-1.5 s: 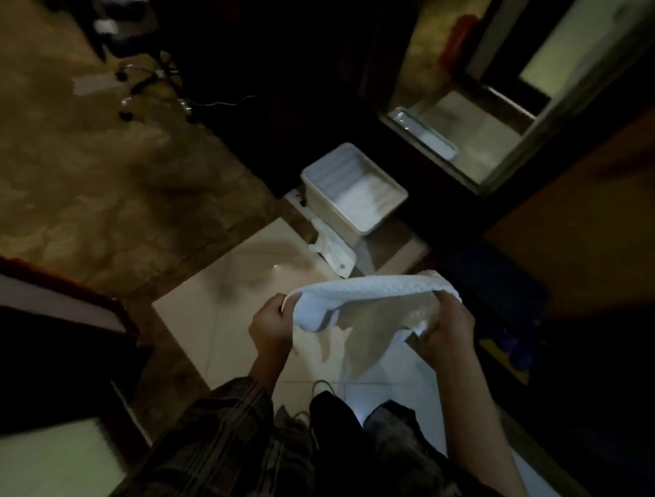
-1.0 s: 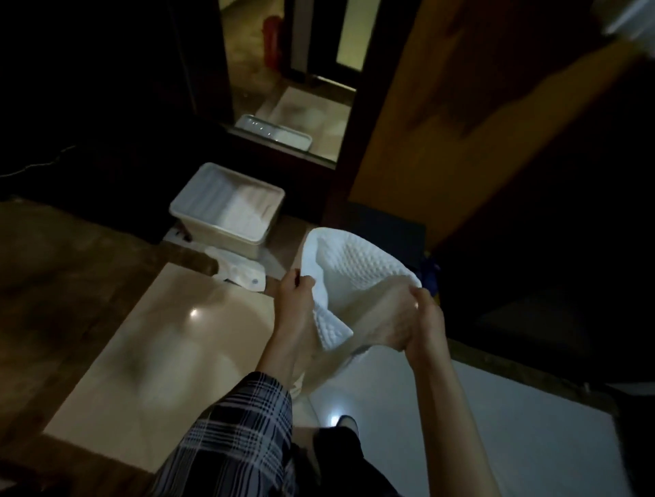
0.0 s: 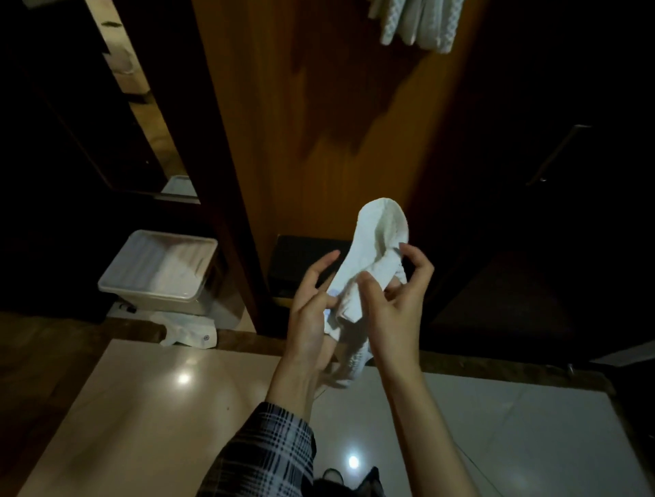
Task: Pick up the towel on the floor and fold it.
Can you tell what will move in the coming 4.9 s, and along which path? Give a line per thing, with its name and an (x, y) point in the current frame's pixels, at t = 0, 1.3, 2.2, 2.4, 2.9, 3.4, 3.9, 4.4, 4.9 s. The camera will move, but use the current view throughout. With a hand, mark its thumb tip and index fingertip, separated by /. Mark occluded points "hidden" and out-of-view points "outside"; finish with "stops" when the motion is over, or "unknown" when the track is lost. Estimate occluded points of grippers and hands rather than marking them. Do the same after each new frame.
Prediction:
white waffle-textured towel: (368, 266) (358, 304) (369, 300) (363, 299) (367, 320) (375, 332) (370, 299) (357, 290) (351, 274)
left hand: (347, 298)/(345, 253) (346, 260)/(356, 220) (360, 214)/(376, 226) (365, 216)/(385, 217) (358, 221)/(396, 241) (401, 244)/(416, 241) (357, 210)/(372, 219) (334, 206)/(347, 214) (318, 218)/(329, 226)
right hand: (364, 272)/(400, 246) (357, 265)/(361, 260) (381, 234)/(389, 234) (382, 234)/(389, 236) (385, 232)/(382, 239) (403, 221)/(401, 224) (405, 247)/(408, 267) (425, 267)/(415, 256) (457, 235)/(453, 225)

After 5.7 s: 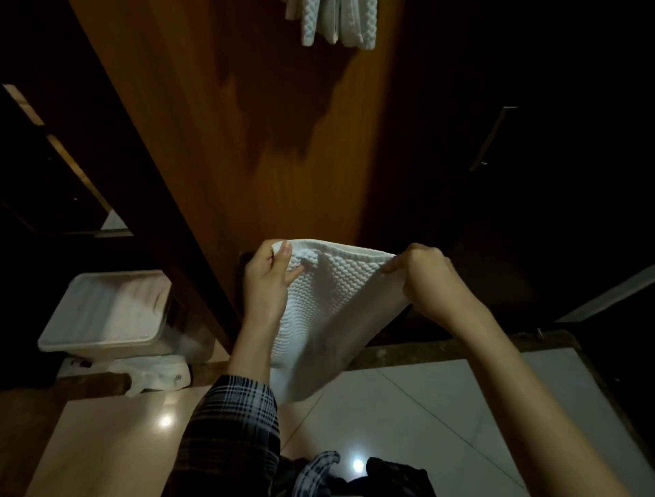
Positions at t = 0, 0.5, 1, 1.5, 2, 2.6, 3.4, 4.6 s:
white waffle-textured towel: (325, 313) (305, 309) (310, 330) (330, 337) (312, 322) (337, 347) (330, 290) (307, 287)
left hand: (286, 242)/(297, 247) (266, 240)/(278, 241) (281, 242)/(296, 248) (306, 246)/(322, 249) (286, 245)/(299, 251) (328, 245)/(332, 261) (305, 210)/(329, 215) (305, 230)/(293, 207)
right hand: (408, 273)/(379, 259) (359, 285)/(345, 280) (357, 343)/(333, 344) (379, 319)/(373, 316) (348, 288)/(346, 289) (348, 299)/(336, 296) (324, 219)/(331, 212) (328, 249)/(328, 225)

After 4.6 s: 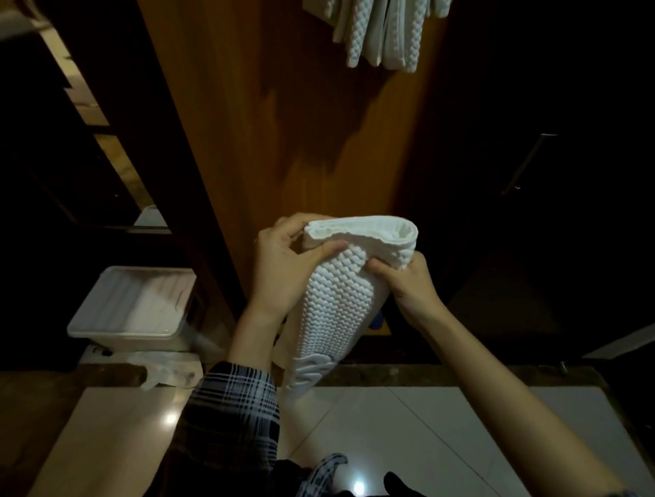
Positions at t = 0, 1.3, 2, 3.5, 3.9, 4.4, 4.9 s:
white waffle-textured towel: (343, 297) (366, 147) (372, 129) (391, 89) outside outside outside
left hand: (347, 242)/(339, 219) (370, 14)/(386, 7) outside/(388, 24) outside outside outside outside
right hand: (363, 262)/(367, 239) (392, 70)/(367, 72) outside (459, 32)/(453, 55) (407, 108)/(479, 49) (434, 115)/(434, 111) (414, 101)/(417, 112)

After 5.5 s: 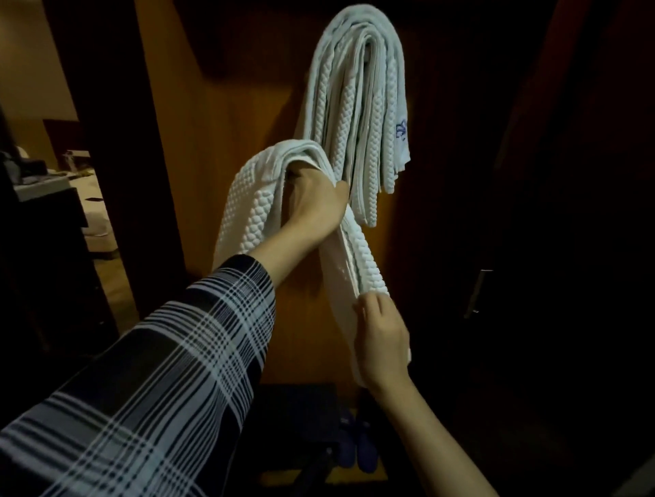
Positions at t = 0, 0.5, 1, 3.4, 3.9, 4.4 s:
white waffle-textured towel: (276, 190) (292, 186) (307, 246) (267, 364) (306, 365) (344, 365)
left hand: (339, 178)/(304, 169) (348, 157)/(316, 155) (287, 194)/(250, 201) (282, 363)/(273, 349) unknown
right hand: (366, 316)/(361, 311) (370, 318)/(372, 302) (368, 341)/(369, 328) (420, 401)/(433, 379) unknown

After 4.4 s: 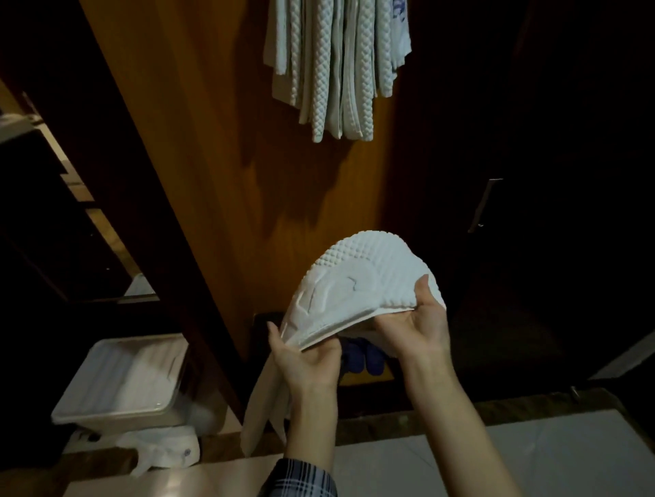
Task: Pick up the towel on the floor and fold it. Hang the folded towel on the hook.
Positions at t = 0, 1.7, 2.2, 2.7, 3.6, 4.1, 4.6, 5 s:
white waffle-textured towel: (343, 287) outside outside outside (261, 37) hidden hidden hidden
left hand: (281, 313)/(303, 301) outside outside outside outside unknown
right hand: (409, 268)/(372, 264) outside outside outside outside outside/(397, 6) (357, 110)/(356, 121) (265, 255)/(258, 262)

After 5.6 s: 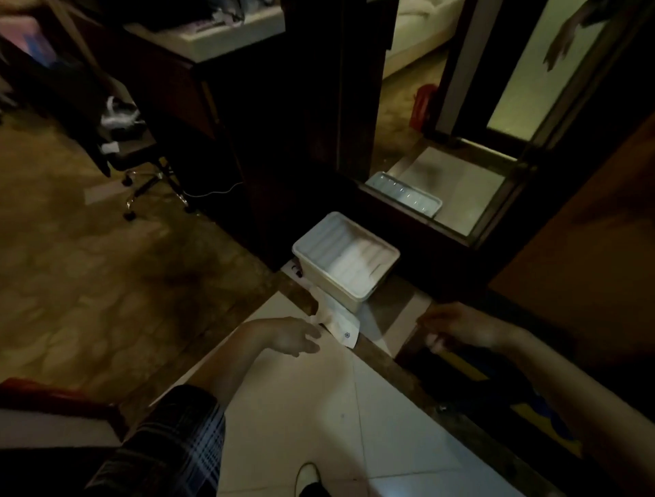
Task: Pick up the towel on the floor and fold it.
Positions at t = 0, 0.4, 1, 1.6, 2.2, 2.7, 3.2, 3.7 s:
small white towel with blue logo: (337, 319) (337, 319) (337, 319) (337, 319) (337, 316) (331, 311) (338, 275) (358, 229)
left hand: (321, 345)/(320, 332) (297, 298)/(300, 295) (309, 292)/(311, 292) (311, 322)/(314, 319) (319, 322)/(320, 317) (312, 296)/(318, 289) (318, 252)/(318, 248) (330, 187)/(333, 185)
right hand: (423, 322)/(417, 327) (363, 307)/(363, 313) (342, 308)/(342, 308) (334, 338)/(337, 333) (346, 340)/(345, 332) (344, 308)/(343, 314) (361, 270)/(356, 276) (386, 216)/(399, 196)

